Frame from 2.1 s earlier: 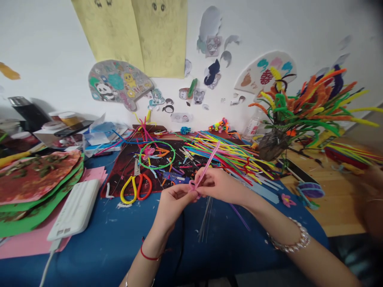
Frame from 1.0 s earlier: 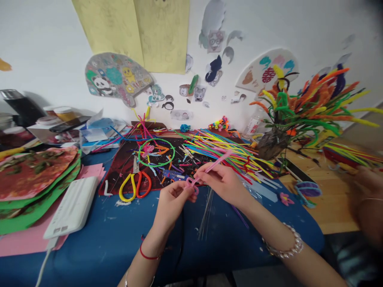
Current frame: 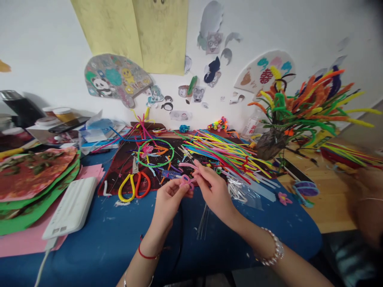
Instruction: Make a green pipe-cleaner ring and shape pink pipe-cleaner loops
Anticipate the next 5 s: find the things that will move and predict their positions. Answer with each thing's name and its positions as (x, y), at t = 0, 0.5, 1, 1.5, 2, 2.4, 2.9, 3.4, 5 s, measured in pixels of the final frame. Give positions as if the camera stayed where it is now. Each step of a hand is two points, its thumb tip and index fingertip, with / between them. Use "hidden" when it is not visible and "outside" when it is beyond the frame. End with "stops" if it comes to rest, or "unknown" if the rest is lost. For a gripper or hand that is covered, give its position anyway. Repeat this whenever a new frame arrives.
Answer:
pink pipe cleaner: (191, 180) (190, 178) (190, 190) (190, 191) (190, 189) (189, 186) (184, 185) (184, 179) (192, 182)
left hand: (191, 184)/(189, 186) (192, 184)/(190, 186) (194, 187)/(194, 188) (197, 187)/(195, 189) (194, 186)/(194, 183) (194, 186)/(191, 183) (189, 185)/(181, 185) (186, 183)/(182, 181) (158, 176)/(156, 185)
right hand: (199, 175)/(193, 162) (197, 173)/(198, 174) (195, 182)/(192, 183) (195, 184)/(197, 186) (191, 182)/(192, 186) (191, 182)/(190, 182) (187, 175)/(187, 179) (186, 177)/(190, 179) (229, 173)/(227, 174)

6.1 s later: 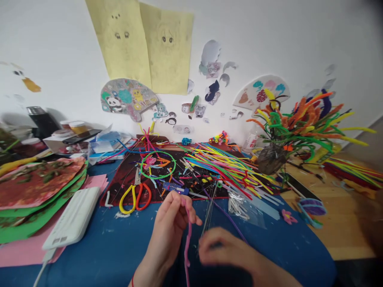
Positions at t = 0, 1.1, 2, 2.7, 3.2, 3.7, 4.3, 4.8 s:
pink pipe cleaner: (189, 231) (209, 267) (253, 238) (192, 228) (234, 219) (206, 228) (207, 228) (201, 200)
left hand: (184, 196)/(182, 208) (202, 258)/(209, 263) (192, 230)/(192, 236) (195, 235)/(195, 236) (196, 221)/(193, 228) (171, 207)/(173, 230) (192, 218)/(198, 215) (197, 217)/(203, 222)
right hand: (211, 282)/(194, 242) (214, 264)/outside (210, 241)/(203, 243) (196, 239)/(203, 265) (202, 238)/(199, 238) (211, 233)/(217, 243) (213, 234)/(219, 242) (213, 197)/(209, 194)

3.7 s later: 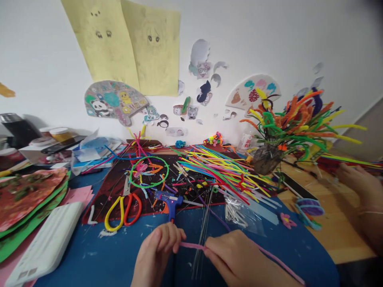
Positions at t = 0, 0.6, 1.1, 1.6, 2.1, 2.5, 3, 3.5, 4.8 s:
pink pipe cleaner: (200, 247) (201, 246) (194, 214) (162, 215) (172, 198) (187, 204) (184, 206) (189, 207) (205, 226)
left hand: (159, 226)/(161, 254) (183, 236)/(191, 230) (189, 236)/(197, 240) (188, 230)/(184, 227) (188, 230)/(190, 228) (194, 235)/(196, 231) (190, 229)/(192, 227) (197, 235)/(197, 228) (199, 242)/(196, 246)
right hand: (207, 252)/(214, 262) (209, 253)/(216, 261) (207, 209)/(203, 205) (201, 245)/(195, 246) (204, 236)/(201, 237) (207, 238)/(204, 242) (207, 239)/(205, 237) (205, 237)/(204, 232) (197, 249)/(195, 247)

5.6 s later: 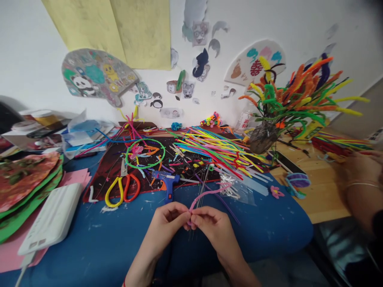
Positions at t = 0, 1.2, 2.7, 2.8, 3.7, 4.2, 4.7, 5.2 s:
pink pipe cleaner: (199, 198) (193, 194) (177, 188) (176, 189) (171, 194) (155, 212) (163, 211) (172, 213)
left hand: (194, 214)/(191, 216) (192, 212)/(190, 212) (187, 213)/(188, 218) (186, 211)/(187, 216) (183, 218)/(185, 225) (187, 223)/(187, 233) (183, 232)/(178, 239) (165, 214)/(169, 221)
right hand: (191, 215)/(191, 217) (191, 210)/(188, 206) (190, 212)/(188, 212) (187, 213)/(186, 216) (185, 222)/(186, 227) (187, 230)/(190, 233) (193, 225)/(193, 231) (175, 199)/(180, 211)

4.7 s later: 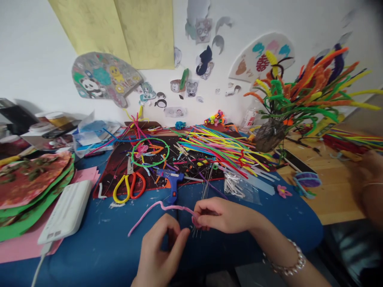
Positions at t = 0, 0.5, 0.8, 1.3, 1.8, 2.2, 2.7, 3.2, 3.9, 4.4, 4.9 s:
pink pipe cleaner: (168, 207) (177, 209) (158, 198) (152, 196) (138, 162) (119, 155) (163, 173) (161, 173) (129, 169) (148, 175) (172, 189)
blue hot glue gun: (173, 179) (173, 179) (169, 178) (181, 171) (186, 176) (192, 176) (191, 179) (193, 179) (210, 175) (215, 183) (212, 187)
left hand: (187, 227)/(182, 233) (169, 209)/(174, 216) (156, 200)/(160, 207) (146, 200)/(149, 213) (154, 171)/(148, 166) (133, 158)/(130, 163) (174, 175)/(169, 177) (171, 174)/(168, 176) (133, 168)/(129, 177) (140, 175)/(143, 190) (169, 191)/(172, 202)
right hand: (197, 221)/(197, 227) (179, 196)/(184, 208) (166, 189)/(173, 191) (178, 177)/(179, 182) (183, 184)/(182, 188) (189, 183)/(186, 185) (189, 184)/(186, 186) (189, 185)/(186, 187) (205, 182)/(201, 186) (205, 185)/(206, 186) (198, 189)/(200, 190)

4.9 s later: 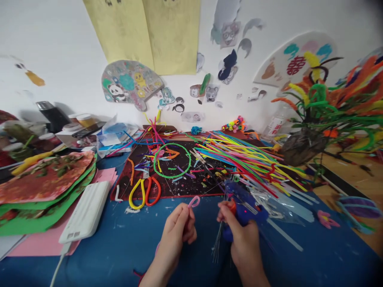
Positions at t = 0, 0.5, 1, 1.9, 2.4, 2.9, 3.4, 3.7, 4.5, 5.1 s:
pink pipe cleaner: (193, 203) (193, 206) (187, 205) (186, 206) (186, 206) (186, 205) (184, 205) (183, 205) (157, 214) (159, 213)
blue hot glue gun: (241, 207) (230, 205) (223, 227) (221, 227) (221, 227) (221, 225) (226, 225) (241, 219) (198, 201) (204, 197)
left hand: (189, 205)/(192, 218) (190, 209)/(193, 220) (183, 208)/(188, 219) (183, 211)/(188, 220) (182, 210)/(187, 220) (182, 210)/(187, 220) (181, 209)/(186, 220) (179, 210)/(184, 219) (152, 221)/(162, 227) (154, 220)/(162, 226)
right hand: (221, 206)/(222, 207) (211, 207)/(211, 211) (212, 227)/(212, 231) (211, 226)/(214, 233) (212, 225)/(213, 232) (211, 225)/(214, 237) (215, 223)/(217, 233) (223, 216)/(223, 225) (204, 199)/(203, 213) (211, 201)/(215, 213)

